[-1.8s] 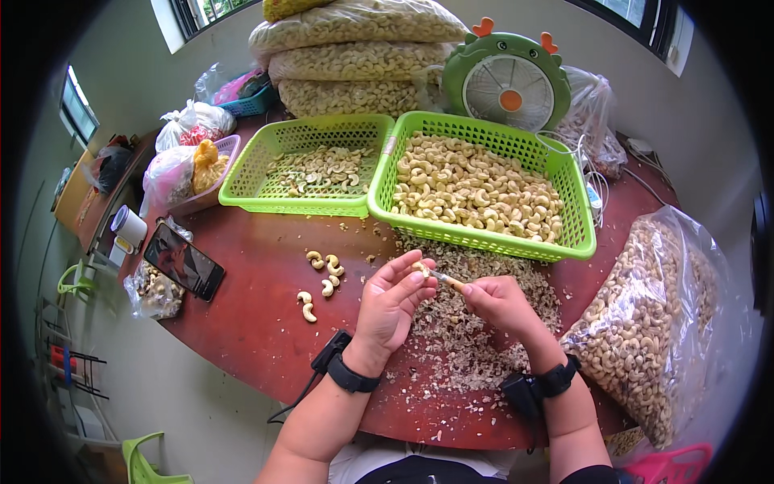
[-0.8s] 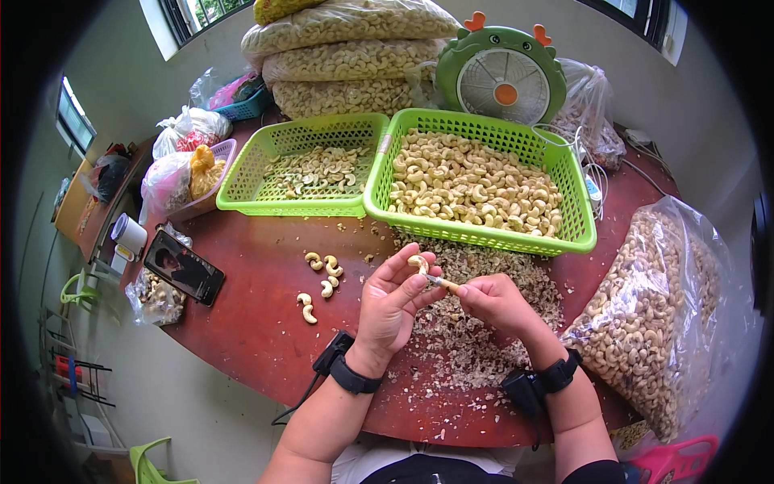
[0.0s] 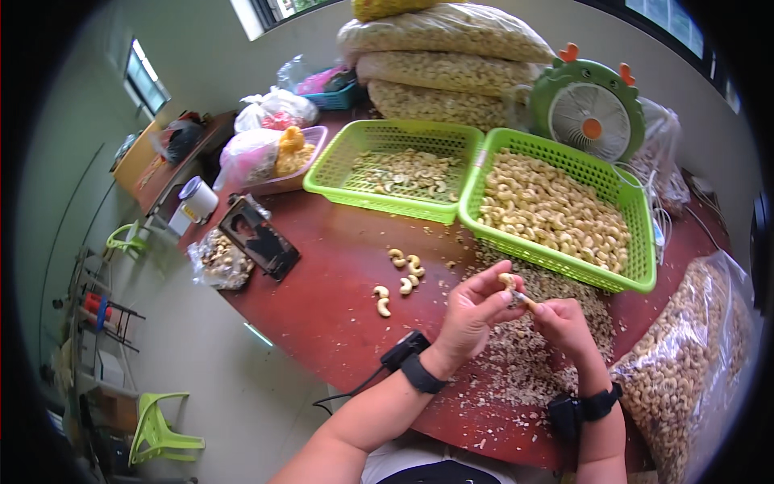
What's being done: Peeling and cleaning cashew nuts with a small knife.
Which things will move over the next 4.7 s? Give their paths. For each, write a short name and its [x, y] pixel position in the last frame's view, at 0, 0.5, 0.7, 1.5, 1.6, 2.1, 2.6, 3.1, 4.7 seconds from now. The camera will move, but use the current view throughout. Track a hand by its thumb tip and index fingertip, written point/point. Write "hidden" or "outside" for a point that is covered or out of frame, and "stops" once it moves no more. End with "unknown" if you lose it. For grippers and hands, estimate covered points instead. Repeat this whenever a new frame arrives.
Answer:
left hand: [508, 294]/[509, 263] [506, 291]/[505, 262] [507, 293]/[508, 264] [503, 292]/[503, 271] [500, 292]/[500, 271] [501, 289]/[500, 277] [508, 295]/[509, 283] [512, 295]/[515, 277] [499, 289]/[503, 275]

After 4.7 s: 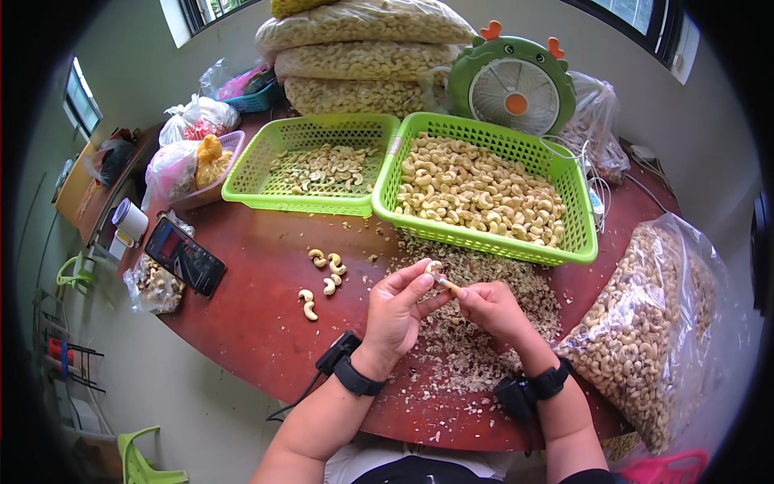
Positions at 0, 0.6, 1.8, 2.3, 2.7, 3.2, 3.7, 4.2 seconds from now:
small wooden-handled knife: [449, 284] [459, 284] [458, 281] [455, 281] [446, 286] [451, 283] [465, 277] [466, 278]
cashew nut: [433, 267] [441, 266] [440, 266] [434, 272] [427, 270] [428, 279] [412, 258] [413, 255]
left hand: [426, 278]/[428, 263] [432, 276]/[434, 263] [430, 276]/[432, 262] [429, 279]/[429, 271] [421, 278]/[423, 268] [424, 282]/[422, 275] [398, 262]/[406, 253] [401, 259]/[412, 255]
right hand: [458, 292]/[465, 316] [466, 289]/[471, 313] [465, 290]/[471, 313] [461, 286]/[467, 309] [455, 292]/[463, 315] [457, 288]/[464, 312] [473, 282]/[479, 306] [473, 282]/[480, 306]

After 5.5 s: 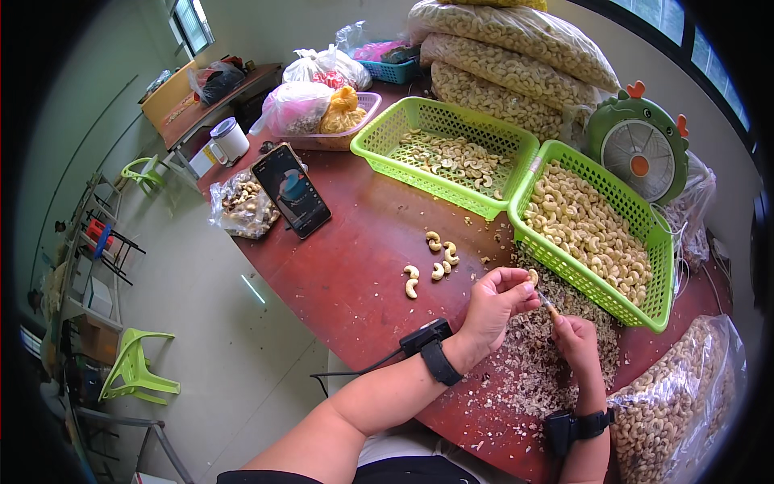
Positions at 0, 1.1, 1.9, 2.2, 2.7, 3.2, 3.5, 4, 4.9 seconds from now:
cashew nut: [533, 277] [530, 276] [529, 276] [529, 277] [528, 274] [615, 215] hidden hidden hidden
cashew nut: [433, 236] [433, 236] [433, 236] [433, 236] [433, 236] [433, 236] hidden hidden [543, 295]

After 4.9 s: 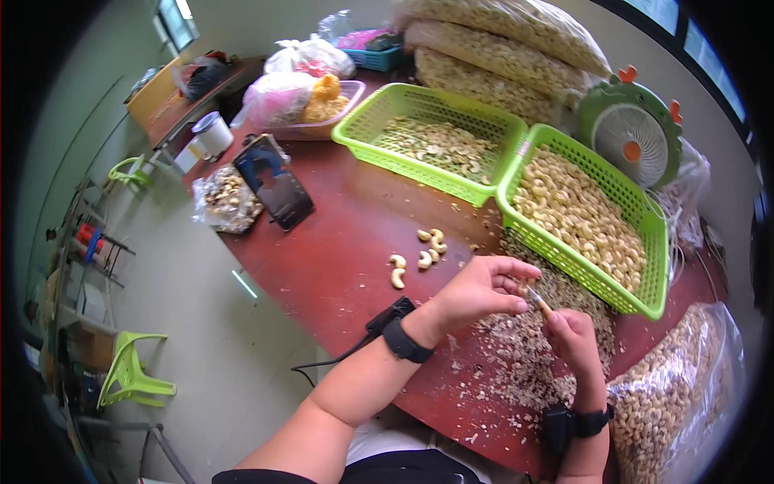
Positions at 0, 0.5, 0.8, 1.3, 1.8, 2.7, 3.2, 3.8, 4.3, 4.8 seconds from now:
small wooden-handled knife: [542, 305] [528, 304] [525, 306] [523, 304] [532, 306] [535, 307] [527, 303] [526, 304] [538, 302] [546, 299]
left hand: [520, 307]/[532, 274] [517, 309]/[530, 272] [515, 305]/[526, 266] [516, 299]/[524, 267] [521, 299]/[526, 272] [525, 298]/[530, 264] [520, 298]/[522, 263] [522, 296]/[523, 271] [523, 295]/[526, 277] [515, 271]/[516, 272]

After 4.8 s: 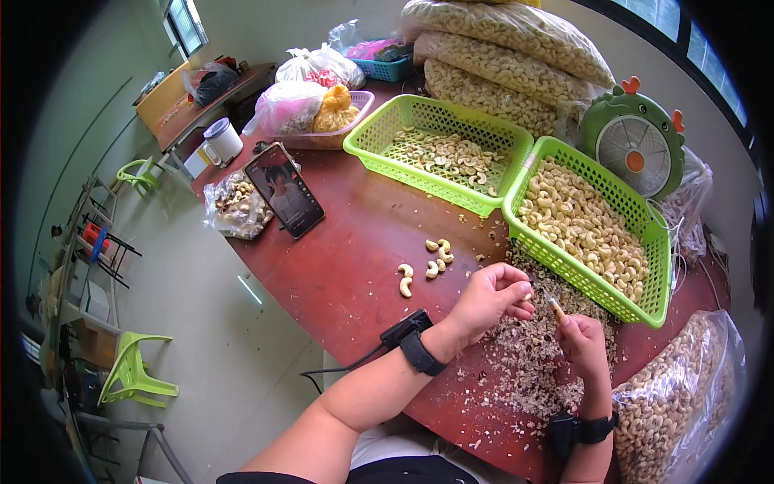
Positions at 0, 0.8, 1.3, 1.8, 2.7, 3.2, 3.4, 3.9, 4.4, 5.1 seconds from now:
small wooden-handled knife: [556, 310] [555, 310] [544, 312] stops
left hand: [527, 281]/[529, 282] [529, 292]/[532, 281] [526, 301]/[534, 274] [526, 305]/[536, 277] [530, 309]/[536, 288] [531, 311]/[539, 291] [530, 308]/[534, 296] [524, 305]/[532, 281] unknown
right hand: [564, 316]/[559, 339] [562, 320]/[559, 343] [555, 322]/[554, 347] [548, 325]/[549, 348] [555, 322]/[553, 347] [553, 324]/[553, 347] [554, 322]/[554, 347] [551, 324]/[550, 349] [550, 325]/[548, 351] [553, 321]/[555, 348]

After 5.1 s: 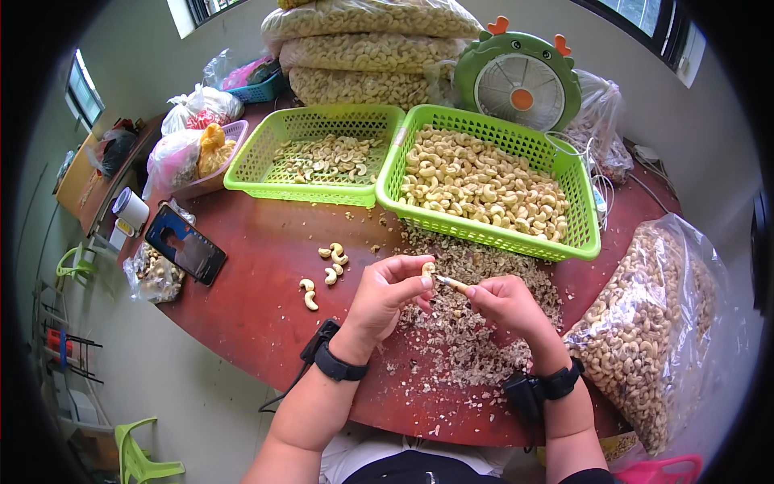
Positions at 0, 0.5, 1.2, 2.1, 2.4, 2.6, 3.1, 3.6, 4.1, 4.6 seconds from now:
small wooden-handled knife: [455, 284] [454, 283] [466, 274] [470, 278] [462, 280] [468, 281] [450, 283] stops
left hand: [428, 281]/[431, 260] [427, 285]/[430, 263] [412, 264]/[416, 269] [432, 273]/[431, 253] [431, 276]/[428, 258] [432, 272]/[427, 257] [424, 273]/[418, 258] [420, 275]/[415, 259] stops
right hand: [469, 288]/[482, 314] [469, 290]/[480, 315] [477, 281]/[487, 307] [478, 284]/[483, 310] [473, 285]/[477, 308] [476, 284]/[479, 308] [462, 289]/[468, 316] stops

